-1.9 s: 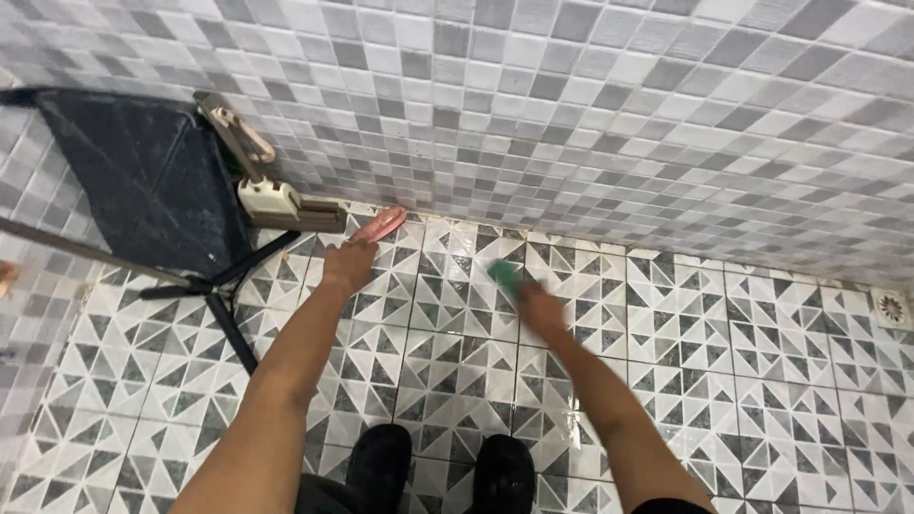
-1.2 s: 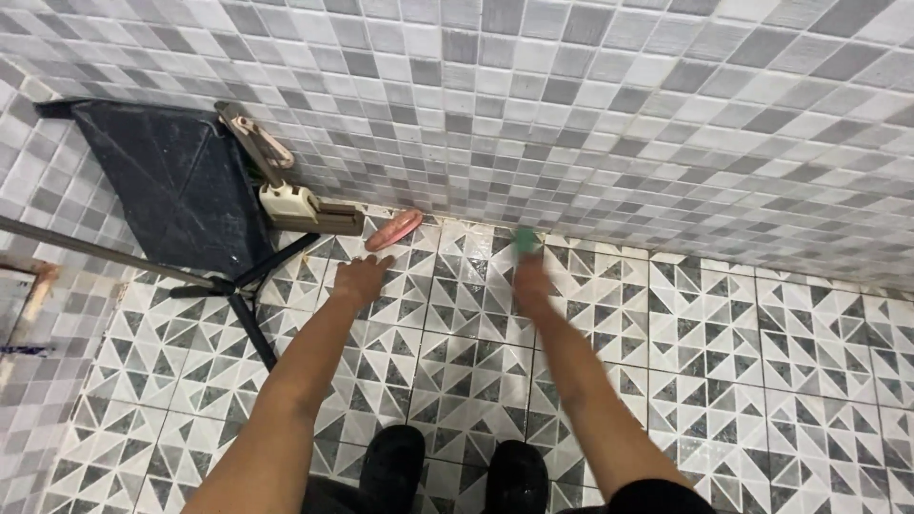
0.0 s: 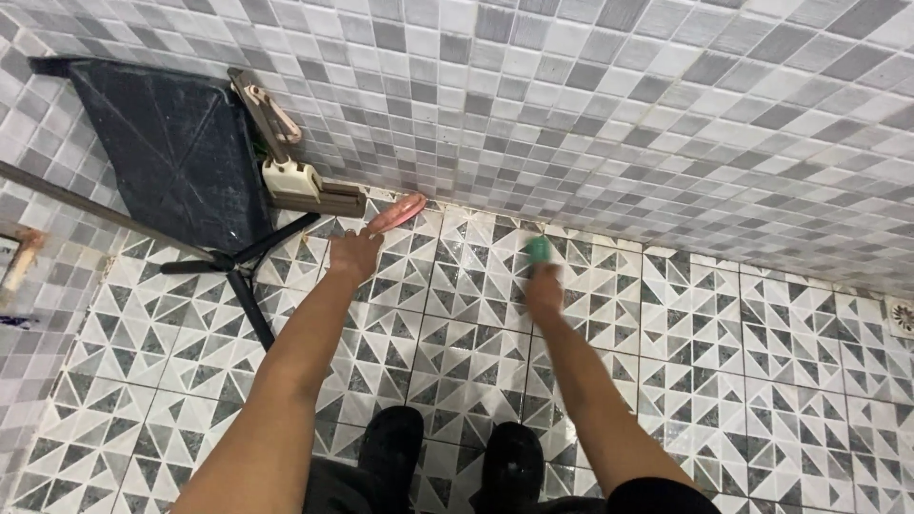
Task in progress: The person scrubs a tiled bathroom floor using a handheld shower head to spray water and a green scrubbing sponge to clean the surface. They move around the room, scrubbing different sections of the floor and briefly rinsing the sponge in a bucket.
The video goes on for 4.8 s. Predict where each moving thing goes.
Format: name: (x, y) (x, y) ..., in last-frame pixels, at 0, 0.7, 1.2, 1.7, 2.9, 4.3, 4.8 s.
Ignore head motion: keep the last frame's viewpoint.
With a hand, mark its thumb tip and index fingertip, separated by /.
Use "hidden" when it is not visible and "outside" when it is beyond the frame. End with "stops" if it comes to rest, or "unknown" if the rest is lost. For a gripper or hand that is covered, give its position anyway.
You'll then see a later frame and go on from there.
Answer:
green scrubbing brush: (538, 254) (545, 282) (598, 284) (435, 322) (423, 340) (630, 255) (577, 237)
left hand: (371, 261)/(380, 239) (379, 267)/(387, 247) (378, 272)/(382, 254) (384, 271)/(392, 257) (384, 271)/(390, 253) (392, 267)/(388, 250) (396, 262)/(393, 244)
right hand: (537, 284)/(543, 269) (556, 313)/(562, 311) (586, 309)/(595, 304) (468, 337)/(461, 330) (449, 356)/(438, 335) (625, 278)/(630, 279) (570, 261)/(579, 263)

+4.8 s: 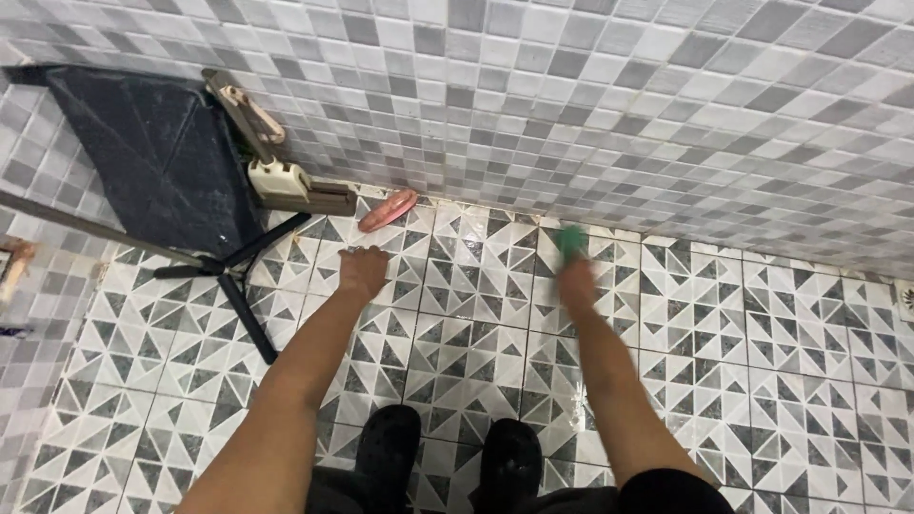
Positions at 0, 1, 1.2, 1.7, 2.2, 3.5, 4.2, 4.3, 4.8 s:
green scrubbing brush: (571, 244) (650, 290) (550, 251) (455, 321) (679, 313) (627, 273) (507, 252) (548, 272) (544, 252)
left hand: (382, 277)/(378, 258) (378, 276)/(386, 249) (376, 268)/(389, 246) (376, 274)/(392, 246) (375, 274)/(386, 247) (364, 272)/(371, 243) (337, 196)/(336, 184) (315, 178)/(316, 177) (377, 204)/(372, 196)
right hand: (565, 269)/(574, 270) (632, 311)/(647, 304) (549, 283)/(566, 266) (483, 340)/(473, 321) (651, 325)/(669, 326) (594, 288)/(620, 282) (520, 277)/(523, 266) (555, 286)/(563, 279) (562, 266)/(569, 256)

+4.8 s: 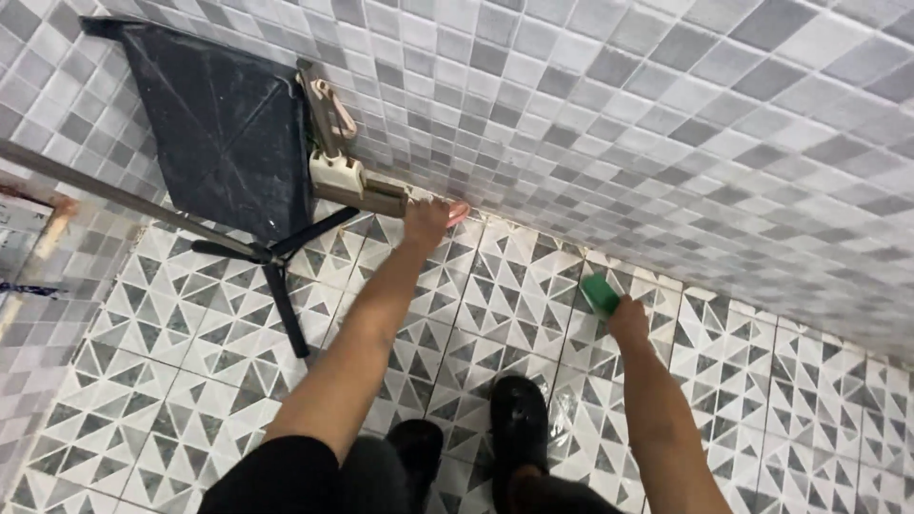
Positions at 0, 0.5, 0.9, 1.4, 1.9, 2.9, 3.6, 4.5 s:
green scrubbing brush: (601, 294) (545, 239) (467, 224) (583, 279) (464, 275) (499, 248) (320, 298) (377, 256)
pink scrub brush: (448, 216) (431, 246) (416, 267) (425, 248) (429, 238) (440, 238) stops
left hand: (444, 220)/(440, 211) (414, 254)/(415, 249) (372, 274)/(376, 269) (414, 281)/(422, 267) (398, 276)/(410, 267) (352, 286)/(362, 274) (231, 366)/(238, 357) (220, 364)/(230, 348)
right hand: (619, 313)/(626, 303) (566, 261)/(566, 237) (486, 238)/(487, 231) (594, 301)/(597, 281) (490, 301)/(494, 289) (508, 278)/(518, 271) (347, 305)/(342, 292) (396, 279)/(391, 251)

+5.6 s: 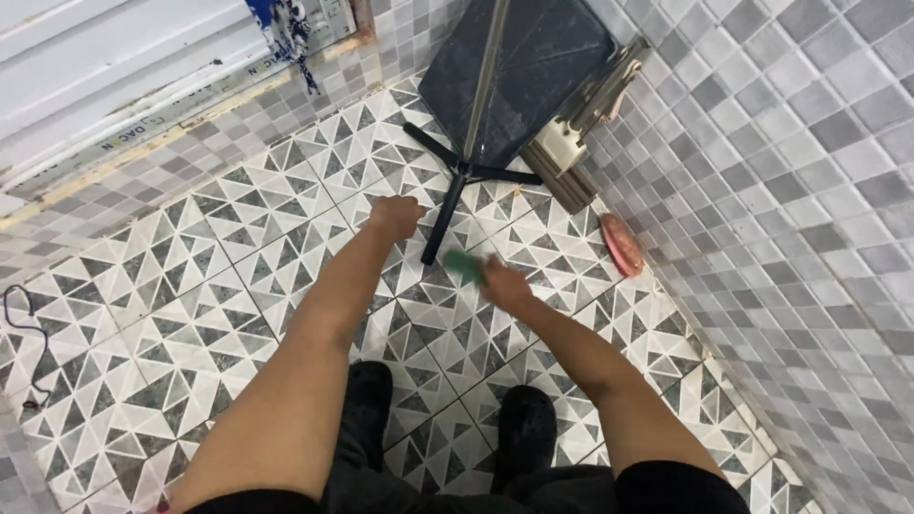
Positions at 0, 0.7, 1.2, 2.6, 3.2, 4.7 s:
green scrubbing brush: (464, 267) (476, 255) (584, 241) (604, 363) (738, 447) (700, 475)
left hand: (407, 221)/(418, 218) (420, 231)/(424, 227) (439, 240)/(443, 237) (580, 280)/(588, 268) (563, 318)/(570, 310) (744, 375)/(744, 372)
right hand: (485, 286)/(482, 263) (493, 279)/(500, 258) (572, 267)/(587, 254) (614, 397)/(617, 383) (688, 461)/(708, 459) (689, 507)/(692, 492)

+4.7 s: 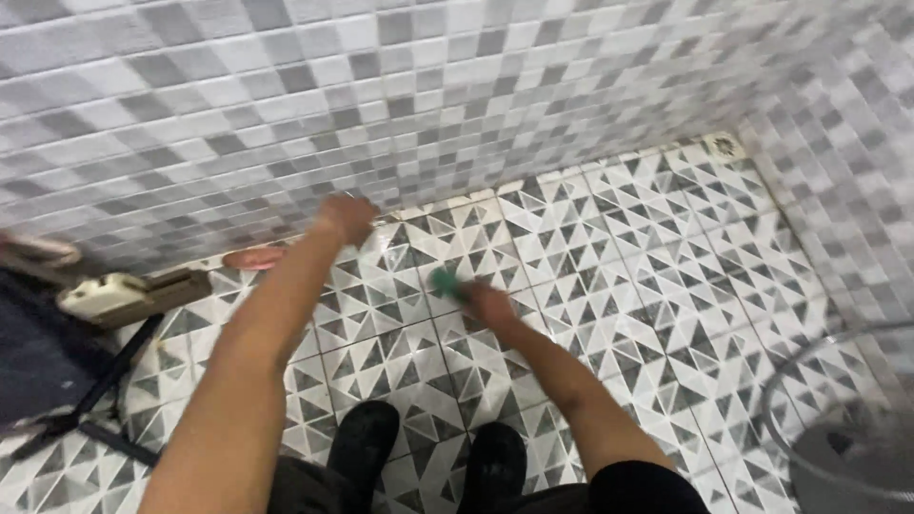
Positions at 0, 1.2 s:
green scrubbing brush: (448, 284) (433, 303)
left hand: (365, 225)/(371, 218) (367, 257)/(380, 258)
right hand: (468, 306)/(463, 294) (453, 321)/(446, 297)

